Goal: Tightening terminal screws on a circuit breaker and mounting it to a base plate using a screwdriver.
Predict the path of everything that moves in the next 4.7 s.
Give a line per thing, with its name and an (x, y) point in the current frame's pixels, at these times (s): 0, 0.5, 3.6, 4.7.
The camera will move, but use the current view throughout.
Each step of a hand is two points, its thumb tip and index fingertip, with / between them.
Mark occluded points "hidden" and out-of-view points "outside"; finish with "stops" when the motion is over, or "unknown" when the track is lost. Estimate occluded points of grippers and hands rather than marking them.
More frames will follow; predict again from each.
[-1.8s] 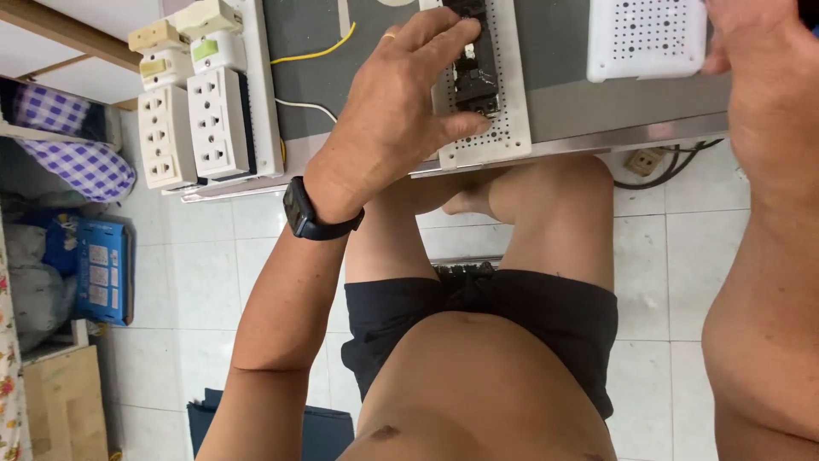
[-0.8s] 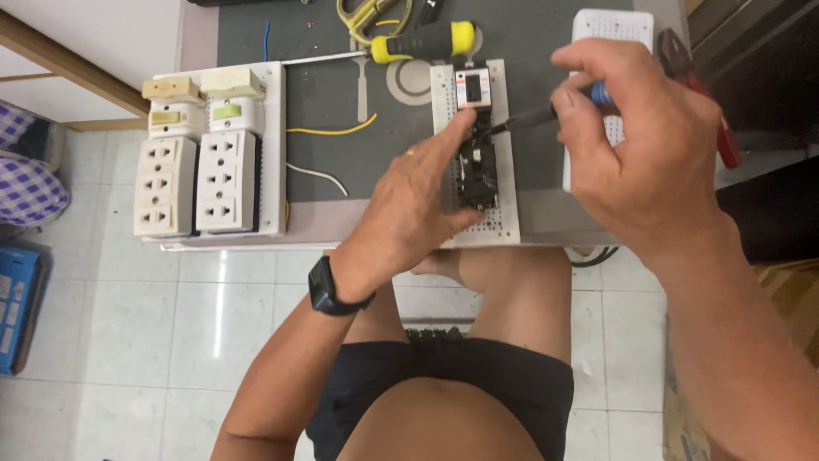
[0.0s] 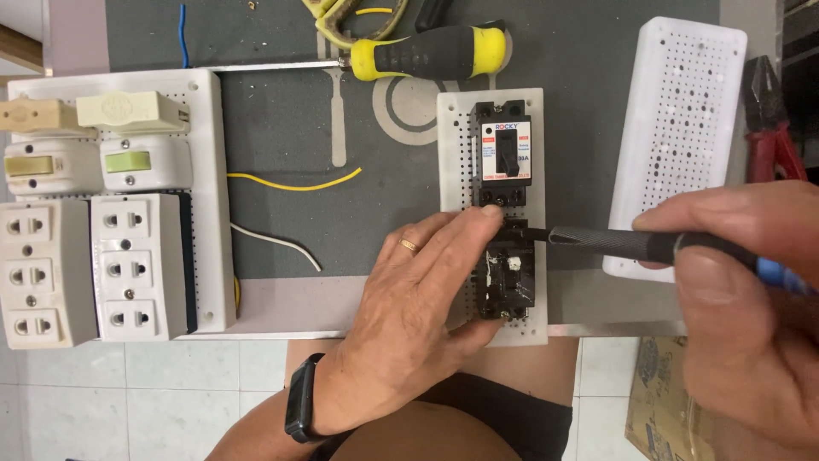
black screwdriver with blue cap: (659, 247) (619, 254) hidden (652, 398)
base plate with two mounted breakers: (502, 215) (502, 220) (514, 263) (512, 263)
left hand: (485, 318)/(489, 216) (493, 317)/(487, 220) (499, 328)/(494, 250) (510, 346)/(496, 252)
right hand: (690, 254)/(688, 201) (570, 263)/(600, 263) unknown

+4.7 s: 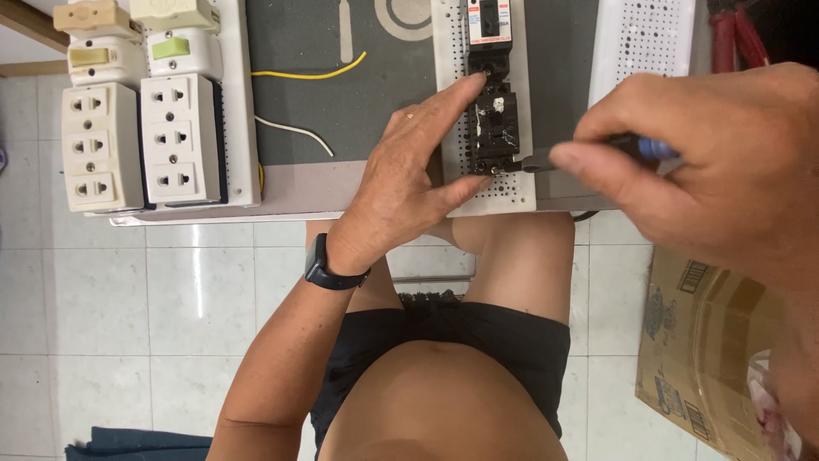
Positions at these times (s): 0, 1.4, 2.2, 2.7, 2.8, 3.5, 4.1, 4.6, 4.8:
black screwdriver with blue cap: (601, 154) (566, 138) (534, 160) (567, 136) (563, 147) (556, 141) (516, 186) (555, 163) (523, 170)
base plate with two mounted breakers: (490, 92) (474, 94) (488, 104) (484, 102) (482, 103) (480, 100) (476, 100) (475, 94) (470, 98)
left hand: (494, 180)/(475, 82) (487, 184)/(461, 79) (479, 184)/(474, 97) (480, 188)/(469, 96) (478, 189)/(468, 94) (479, 184)/(470, 92) (479, 185)/(464, 86) (485, 180)/(461, 79) (484, 180)/(459, 77)
right hand: (556, 137)/(588, 146) (547, 155)/(583, 101) (526, 164)/(601, 157) (521, 165)/(622, 117) (540, 179)/(607, 116) (523, 157)/(612, 128) (542, 192)/(584, 186) (553, 182)/(624, 154) (581, 167)/(603, 180)

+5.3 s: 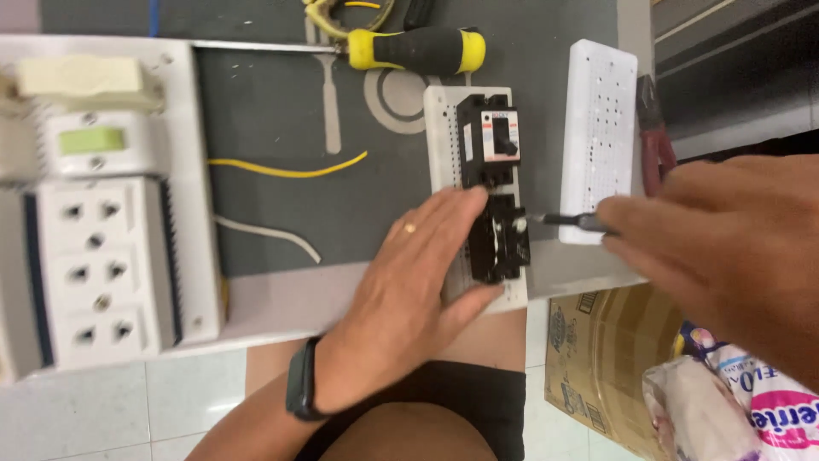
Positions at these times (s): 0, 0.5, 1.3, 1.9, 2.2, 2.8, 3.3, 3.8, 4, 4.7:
black screwdriver with blue cap: (589, 222) (552, 199) (549, 200) (533, 197) (546, 200) (576, 206) (635, 207) (682, 208) (683, 188) (696, 198)
base plate with two mounted breakers: (486, 195) (492, 185) (495, 184) (496, 190) (483, 193) (489, 216) (523, 242) (522, 235) (526, 236) (528, 237)
left hand: (497, 294)/(478, 196) (499, 286)/(483, 197) (501, 285)/(485, 198) (505, 281)/(485, 195) (499, 287)/(480, 195) (500, 299)/(481, 203) (496, 280)/(469, 195) (543, 189)/(494, 104) (557, 181)/(505, 111) (517, 205)/(548, 130)
right hand: (619, 259)/(607, 216) (571, 217)/(574, 183) (553, 224)/(589, 196) (587, 181)/(624, 215) (589, 189)/(587, 214) (572, 229)/(628, 234) (624, 457)/(609, 444) (682, 230)/(691, 194) (683, 207)/(680, 181) (697, 215)/(694, 194)

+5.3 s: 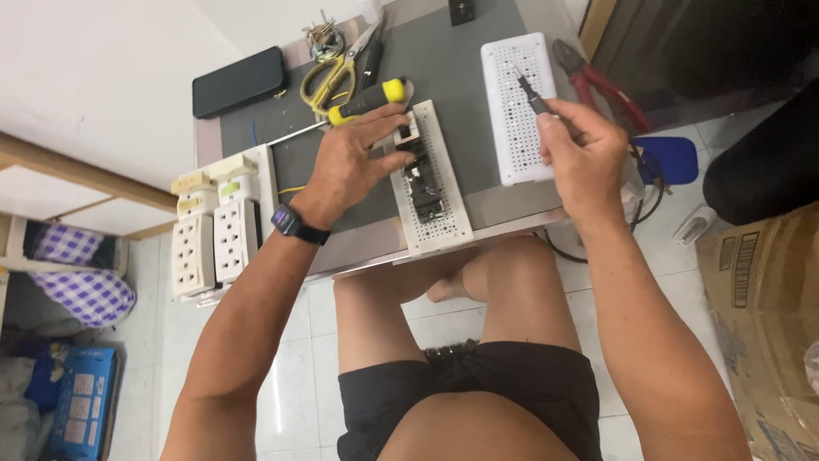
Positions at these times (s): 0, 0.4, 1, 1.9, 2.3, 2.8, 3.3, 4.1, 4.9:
black screwdriver with blue cap: (539, 105) (539, 102) (542, 102) (550, 100) (556, 99) (551, 112) (502, 127) (413, 202) (473, 177)
base plate with two mounted breakers: (424, 178) (424, 178) (425, 187) (420, 125) (431, 39) (439, 65) stops
white perforated base plate: (521, 109) (521, 109) (521, 109) (521, 109) (521, 109) (521, 109) (521, 107) (414, 173) (406, 190)
single black circuit breaker: (462, 12) (462, 12) (462, 12) (462, 12) (462, 12) outside outside (351, 196) (363, 162)
left hand: (415, 155)/(410, 113) (409, 135)/(393, 87) (407, 158)/(410, 123) (399, 95)/(393, 23) outside (464, 6)/outside (410, 22)/outside (364, 227)/(342, 166) (372, 187)/(347, 140)
right hand: (543, 119)/(543, 104) (545, 117)/(541, 101) (547, 116)/(538, 107) (554, 114)/(546, 103) (560, 113)/(556, 100) (541, 109)/(548, 99) (510, 130)/(513, 118) (412, 207)/(419, 194) (468, 189)/(461, 195)

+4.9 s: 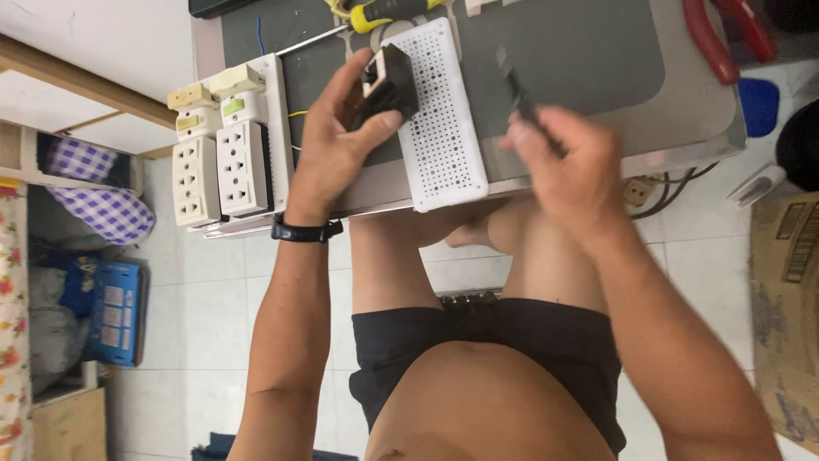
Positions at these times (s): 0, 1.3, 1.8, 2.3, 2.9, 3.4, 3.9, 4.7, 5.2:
black screwdriver with blue cap: (527, 113) (577, 71) (580, 74) (580, 78) (585, 78) stops
single black circuit breaker: (389, 85) (421, 82) (427, 87) (428, 90) (417, 81) (416, 71) (420, 69) (418, 65) (428, 69)
left hand: (398, 118)/(370, 54) (419, 116)/(398, 49) (429, 128)/(405, 55) (431, 131)/(406, 58) (406, 117)/(391, 56) (408, 101)/(393, 46) (412, 100)/(396, 42) (410, 94)/(396, 36) (422, 105)/(405, 36)
right hand: (519, 129)/(507, 136) (569, 84)/(553, 109) (571, 83)/(555, 102) (571, 82)/(558, 105) (575, 82)/(560, 103) (576, 80)/(565, 102) (577, 81)/(565, 105) (576, 80)/(567, 112) (581, 83)/(566, 105)

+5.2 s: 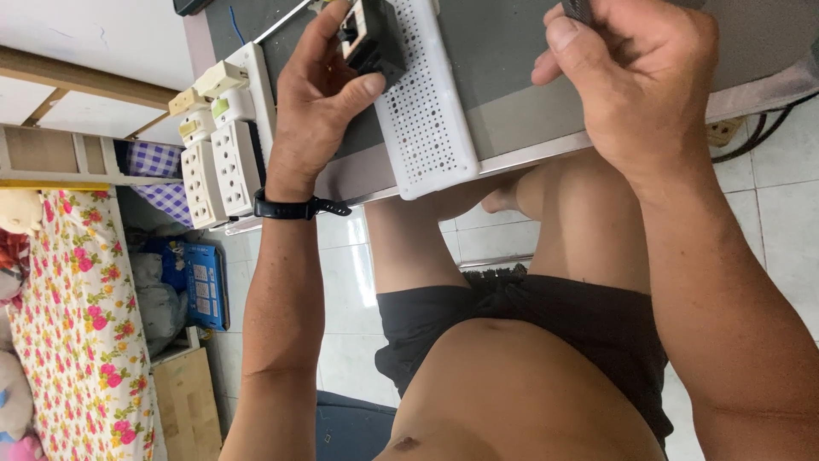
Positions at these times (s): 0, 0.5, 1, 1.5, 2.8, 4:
black screwdriver with blue cap: (576, 10) (577, 8) (580, 11) hidden (397, 26) (368, 11)
single black circuit breaker: (372, 36) (376, 41) (384, 46) (383, 47) (371, 48) (367, 54)
left hand: (377, 80)/outside (389, 86)/(354, 3) (400, 89)/(361, 6) (398, 87)/(358, 4) (391, 96)/(344, 11) (388, 98)/(342, 19)
right hand: (562, 20)/(548, 52) (561, 18)/(546, 46) (568, 21)/(548, 53) outside/(590, 74) (368, 20)/(392, 23) (343, 30)/(368, 20)

